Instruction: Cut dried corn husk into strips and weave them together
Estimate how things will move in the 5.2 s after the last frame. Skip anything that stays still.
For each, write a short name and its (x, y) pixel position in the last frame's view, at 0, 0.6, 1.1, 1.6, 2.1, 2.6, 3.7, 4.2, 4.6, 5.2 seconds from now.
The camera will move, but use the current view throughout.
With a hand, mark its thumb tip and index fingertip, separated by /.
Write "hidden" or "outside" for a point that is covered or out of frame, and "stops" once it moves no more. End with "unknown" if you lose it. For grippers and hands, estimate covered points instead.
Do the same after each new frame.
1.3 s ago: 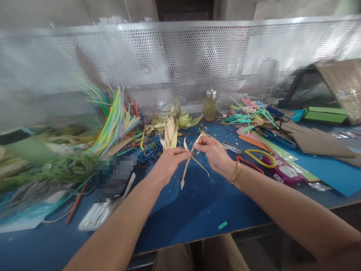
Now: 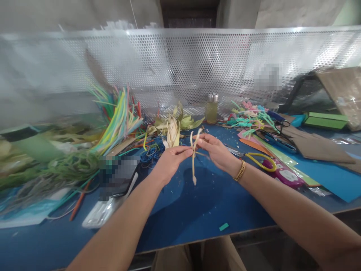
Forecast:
woven corn husk strips: (194, 151) (191, 149) (190, 149) (192, 146) (192, 146) (192, 143) (186, 145) (186, 146) (184, 144) (190, 145)
left hand: (195, 151)/(196, 153) (187, 150)/(187, 135) (187, 149)/(186, 135) (191, 150)/(182, 129) (189, 148)/(184, 138) (189, 146)/(191, 143) (188, 147)/(187, 145) stops
right hand: (196, 142)/(195, 142) (199, 148)/(195, 154) (198, 149)/(192, 152) (194, 146)/(195, 153) (194, 147)/(195, 154) (196, 145)/(194, 146) (192, 155)/(187, 154) (191, 157)/(187, 154) (204, 144)/(192, 141) (197, 149)/(189, 152)

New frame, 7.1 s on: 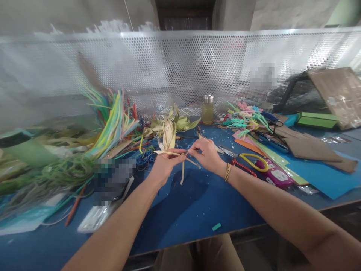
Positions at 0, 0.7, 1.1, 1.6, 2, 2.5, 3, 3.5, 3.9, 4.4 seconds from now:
woven corn husk strips: (186, 155) (188, 156) (186, 163) (191, 161) (189, 164) (185, 165) (184, 164) (177, 160) (175, 157) (175, 158)
left hand: (188, 157)/(185, 152) (191, 159)/(186, 157) (191, 163)/(185, 163) (192, 161)/(190, 157) (191, 165)/(189, 162) (187, 164)/(184, 163) (186, 163)/(181, 162) (180, 157)/(177, 157) (176, 154)/(174, 155) (177, 155)/(175, 155)
right hand: (189, 150)/(191, 155) (188, 149)/(192, 152) (185, 153)/(190, 156) (188, 149)/(192, 151) (194, 143)/(196, 145) (194, 143)/(197, 146) (195, 143)/(194, 145) (199, 139)/(201, 145) (241, 152)/(243, 150) (246, 160)/(238, 144)

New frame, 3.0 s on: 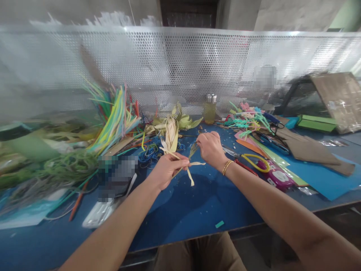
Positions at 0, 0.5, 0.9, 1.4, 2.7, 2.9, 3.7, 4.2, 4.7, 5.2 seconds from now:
woven corn husk strips: (188, 163) (182, 159) (180, 156) (180, 157) (181, 158) (181, 159) (179, 151) (179, 152) (178, 154) (182, 154)
red and yellow scissors: (246, 160) (246, 160) (246, 160) (243, 158) (213, 154) (212, 154) (241, 160) stops
left hand: (191, 162)/(186, 161) (185, 156)/(182, 156) (181, 153)/(179, 154) (182, 154)/(180, 154) (182, 157)/(181, 156) (182, 157)/(181, 156) (177, 151)/(179, 149) (179, 152)/(178, 149) (182, 155)/(177, 150) (183, 158)/(181, 152)
right hand: (200, 142)/(198, 145) (203, 139)/(205, 144) (244, 153)/(246, 151) (248, 160)/(241, 145) (209, 154)/(211, 159) (208, 153)/(210, 160) (237, 162)/(242, 154) (214, 161)/(213, 154) (184, 158)/(182, 160) (184, 153)/(185, 152)

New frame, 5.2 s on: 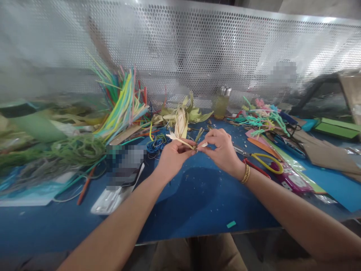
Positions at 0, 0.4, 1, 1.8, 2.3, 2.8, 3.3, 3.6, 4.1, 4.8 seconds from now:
left hand: (197, 152)/(195, 146) (197, 152)/(196, 144) (200, 154)/(196, 142) (194, 145)/(191, 138) (201, 151)/(198, 145) (201, 151)/(196, 149) (201, 148)/(197, 153) (201, 150)/(196, 154) (195, 149)/(191, 148) (197, 155)/(195, 157)
right hand: (198, 147)/(198, 146) (197, 147)/(200, 149) (198, 149)/(204, 147) (204, 143)/(206, 147) (203, 146)/(204, 148) (202, 146)/(204, 150) (199, 147)/(200, 152) (201, 146)/(204, 153) (206, 145)/(204, 141) (197, 157)/(195, 158)

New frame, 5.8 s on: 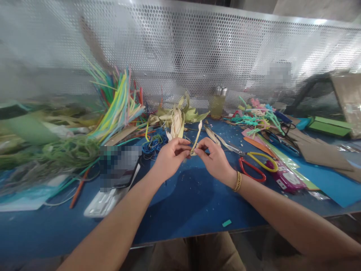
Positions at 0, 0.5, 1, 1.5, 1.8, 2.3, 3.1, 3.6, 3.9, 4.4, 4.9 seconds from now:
woven corn husk strips: (192, 152) (198, 145) (194, 147) (194, 148) (194, 147) (196, 146) (190, 144) (192, 149) (194, 151) (197, 149) (200, 143)
left hand: (192, 151)/(191, 145) (201, 155)/(200, 153) (196, 150)/(192, 151) (199, 155)/(195, 153) (198, 154)/(199, 154) (196, 155)/(200, 151) (191, 144)/(189, 147) (195, 147)/(192, 151) (196, 152)/(194, 158) (197, 152)/(197, 159) (186, 142)/(184, 141)
right hand: (196, 149)/(199, 153) (203, 142)/(206, 146) (197, 146)/(199, 150) (196, 147)/(197, 151) (198, 147)/(198, 150) (198, 146)/(200, 150) (198, 149)/(196, 147) (196, 158)/(190, 158) (195, 154)/(198, 156) (196, 151)/(196, 150) (203, 142)/(207, 148)

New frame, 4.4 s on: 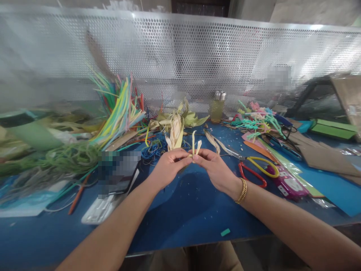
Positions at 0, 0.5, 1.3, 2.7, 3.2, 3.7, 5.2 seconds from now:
woven corn husk strips: (193, 155) (197, 149) (195, 152) (195, 154) (192, 153) (194, 153) (195, 156)
left hand: (193, 158)/(194, 165) (183, 148)/(181, 147) (196, 157)/(194, 154) (195, 155)/(192, 153) (192, 154)/(190, 148) (194, 156)/(192, 151) (195, 158)/(193, 158)
right hand: (193, 157)/(193, 156) (200, 148)/(204, 154) (197, 152)/(200, 155) (200, 153)/(200, 151) (194, 158)/(197, 166) (196, 154)/(198, 163) (197, 157)/(198, 162)

